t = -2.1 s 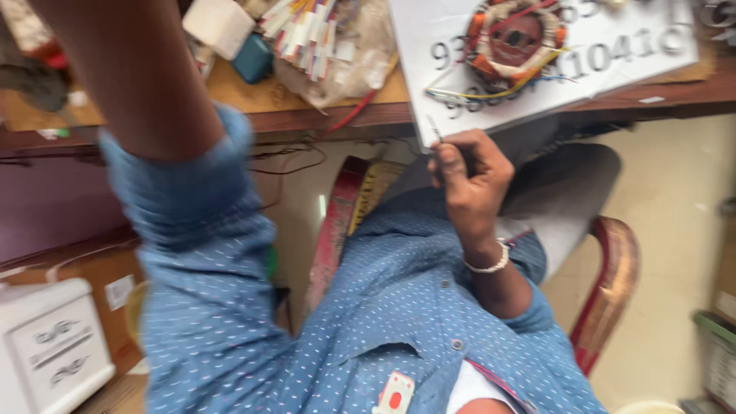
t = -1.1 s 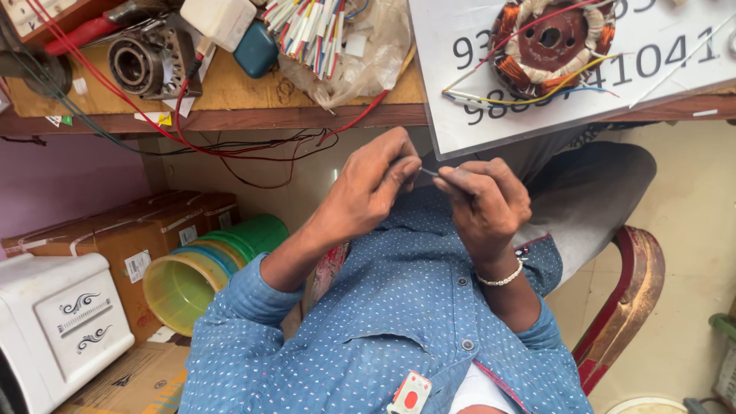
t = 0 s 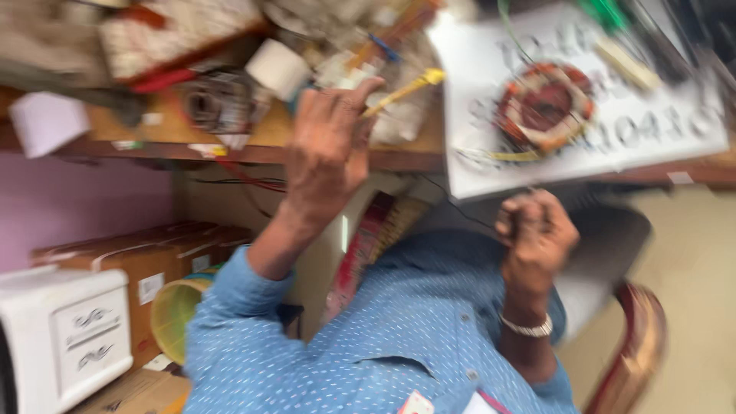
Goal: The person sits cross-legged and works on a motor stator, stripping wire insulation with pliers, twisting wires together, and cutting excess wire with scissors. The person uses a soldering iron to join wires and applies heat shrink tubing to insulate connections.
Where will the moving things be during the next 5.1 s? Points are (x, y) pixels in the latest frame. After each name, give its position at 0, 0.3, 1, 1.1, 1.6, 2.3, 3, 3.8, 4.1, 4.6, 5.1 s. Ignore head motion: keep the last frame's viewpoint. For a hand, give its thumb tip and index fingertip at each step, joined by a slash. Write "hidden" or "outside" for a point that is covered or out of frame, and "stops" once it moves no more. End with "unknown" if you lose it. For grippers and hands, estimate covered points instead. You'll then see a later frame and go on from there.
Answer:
black test wire with bare tip: (517, 213) (537, 199) (542, 256) (542, 244) (453, 118) (464, 107) (461, 108) hidden hidden hidden hidden
yellow-taped clip test lead: (414, 86) (358, 99) (423, 115) (426, 111) (405, 101) (408, 97) (405, 98) (454, 150) (450, 151) (350, 137) (351, 146)
left hand: (369, 131)/(381, 93) (313, 153)/(306, 101) (364, 176)/(379, 151) (363, 171)/(381, 143) (406, 119)/(393, 101) (405, 120)/(393, 106) (404, 119)/(391, 106) (422, 171)/(413, 157) (391, 134)/(384, 106) (334, 169)/(347, 169) (354, 189)/(362, 163)
right hand: (531, 204)/(514, 212) (552, 193)/(532, 207) (560, 239)/(555, 242) (551, 231)/(556, 227) (444, 109)/(451, 109) (451, 98)/(459, 100) (451, 99)/(458, 102) (448, 160)/(436, 147) (457, 150)/(445, 139) (455, 219)/(418, 198) (539, 246)/(500, 259)

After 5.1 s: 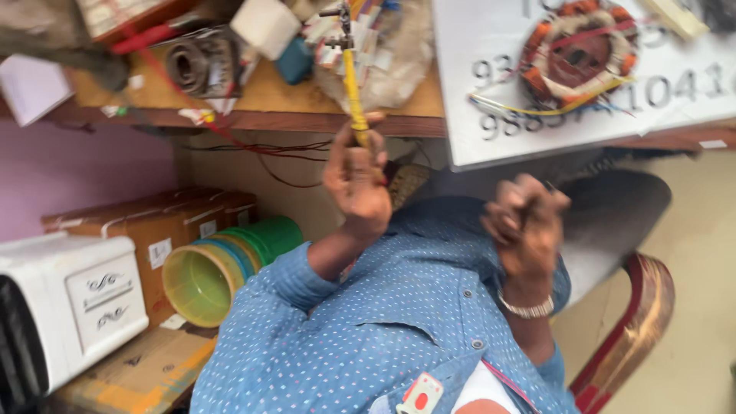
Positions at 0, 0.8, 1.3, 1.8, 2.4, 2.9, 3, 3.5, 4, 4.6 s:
yellow-taped clip test lead: (352, 90) (564, 175) (491, 148) (479, 145) (483, 151) (475, 152) (468, 157) (471, 161) (476, 162) (480, 155)
left hand: (357, 142)/(366, 111) (485, 194)/(487, 182) (479, 130)/(483, 114) (460, 135)/(463, 98) (474, 140)/(479, 110) (474, 119)/(474, 111) (480, 136)/(479, 125) (479, 146)/(483, 130) (473, 147)/(483, 138) (466, 133)/(482, 128)
right hand: (563, 200)/(518, 215) (546, 192)/(526, 164) (472, 173)/(469, 147) (457, 170)/(458, 142) (458, 169)/(460, 147) (455, 173)/(453, 154) (450, 173)/(450, 156) (446, 175)/(451, 157) (448, 175)/(453, 158) (469, 183)/(447, 163)

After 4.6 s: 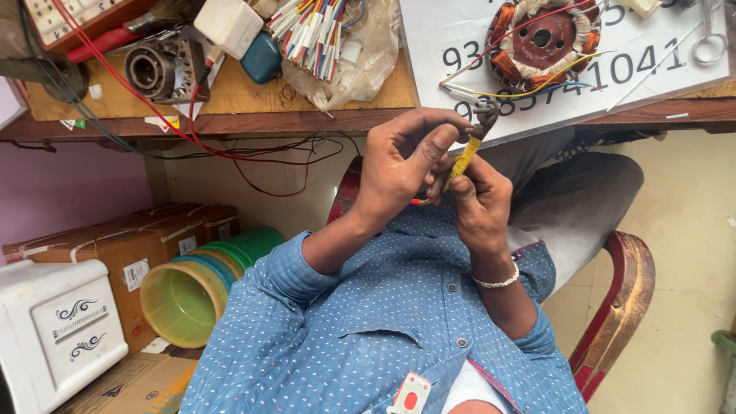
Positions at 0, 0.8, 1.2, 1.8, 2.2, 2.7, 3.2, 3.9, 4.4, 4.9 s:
yellow-taped clip test lead: (468, 154) (453, 162) (445, 160) (438, 159) (452, 174) (454, 158) (450, 167) outside hidden hidden
left hand: (452, 133)/(468, 128) (458, 141)/(450, 134) (447, 144)/(434, 139) (436, 151)/(418, 134) (419, 164)/(456, 108) (433, 146)/(458, 121) (428, 149)/(454, 130) (453, 266)/(476, 241) (315, 186)/(319, 183) (360, 157)/(341, 147)
right hand: (460, 182)/(438, 165) (439, 179)/(437, 156) (435, 170)/(433, 156) (449, 175)/(421, 167) (475, 168)/(446, 195) (466, 169)/(439, 176) (461, 174)/(435, 186) (679, 143)/(660, 143) unknown

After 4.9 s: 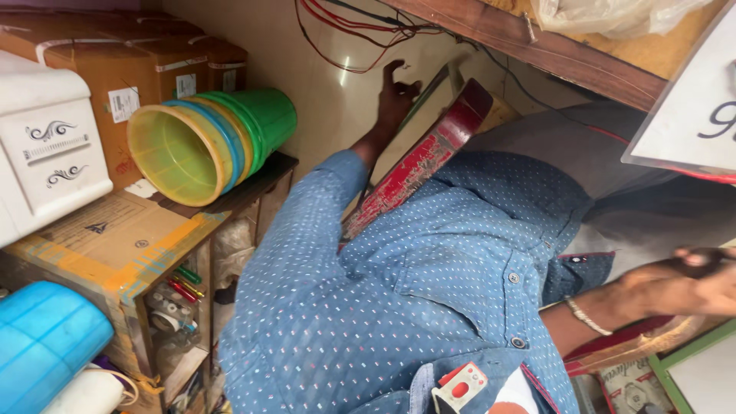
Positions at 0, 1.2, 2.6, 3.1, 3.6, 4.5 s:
left hand: (420, 81)/(401, 58) (457, 22)/(462, 34) (426, 44)/(438, 47) (403, 45)/(421, 42) (400, 24)/(428, 19) (355, 22)/(374, 9)

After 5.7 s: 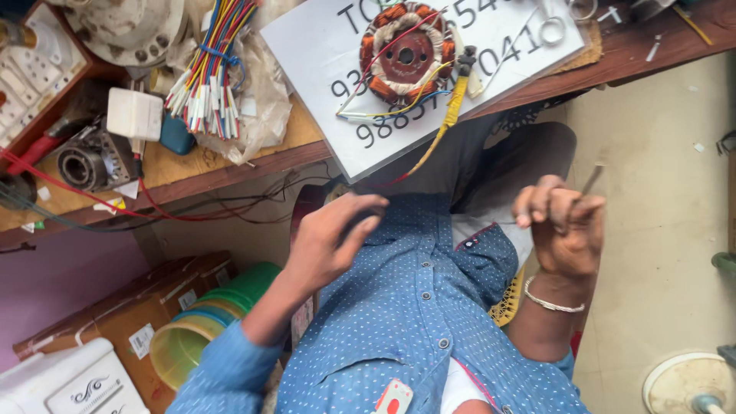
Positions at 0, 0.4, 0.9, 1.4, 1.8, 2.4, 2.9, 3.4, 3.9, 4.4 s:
black test wire with bare tip: (583, 190) (604, 174) (592, 174) (459, 166) (413, 170) (330, 80) (340, 77) (340, 78) (338, 77) (331, 91)
yellow-taped clip test lead: (458, 98) (476, 100) (503, 19) (467, 72) stops
copper-wound motor stator with leads: (407, 55) (407, 55) (407, 55) (407, 55) (407, 55) (391, 53) (412, 52) (406, 49) stops
left hand: (369, 232)/(373, 209) (453, 168)/(464, 132) (502, 122)/(497, 92) (450, 163)/(457, 148) (379, 157)/(364, 130) (340, 113)/(326, 97) (336, 117)/(342, 95) (345, 115)/(336, 96) (341, 108)/(327, 108) (309, 134)/(307, 114)
right hand: (595, 208)/(555, 235) (608, 188)/(564, 179) (589, 183)/(566, 176) (463, 170)/(461, 166) (414, 171)/(421, 166) (333, 78)/(339, 76) (342, 76)/(347, 77) (342, 78)/(345, 80) (338, 80)/(343, 79) (334, 91)/(338, 91)

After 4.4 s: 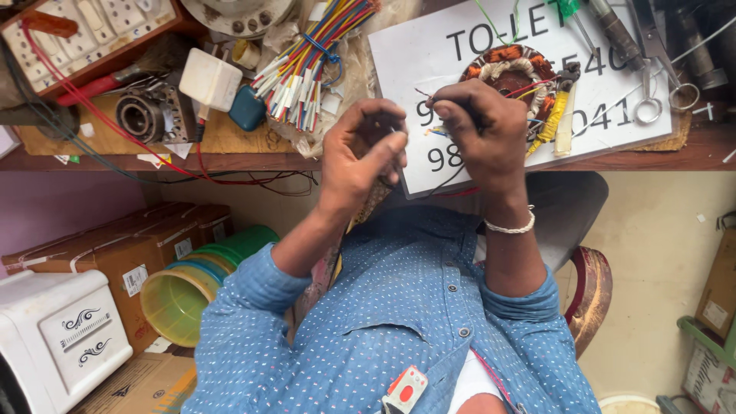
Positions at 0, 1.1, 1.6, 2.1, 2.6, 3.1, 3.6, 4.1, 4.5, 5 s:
black test wire with bare tip: (432, 100) (434, 111) (431, 117) (423, 136) (454, 135) (454, 147) (435, 148) (458, 157) (443, 151) (432, 150)
copper-wound motor stator with leads: (516, 83) (515, 88) (521, 82) (509, 81) (522, 94) (521, 99) (533, 87) (560, 101) (550, 99) (540, 101)
left hand: (402, 137)/(405, 117) (434, 119)/(429, 119) (418, 119)/(435, 91) (398, 139)/(410, 124) (437, 145)/(437, 133) (436, 178)/(435, 149) (419, 154)/(416, 153) (449, 162)/(446, 146) (429, 134)/(430, 153) (418, 139)/(416, 155)
right hand: (437, 101)/(438, 102) (436, 104)/(442, 97) (428, 120)/(438, 110) (439, 130)/(443, 126) (454, 129)/(470, 131) (457, 134)/(475, 134) (453, 151)/(450, 142) (461, 164)/(475, 151) (460, 152)/(456, 144) (456, 154)/(446, 143)

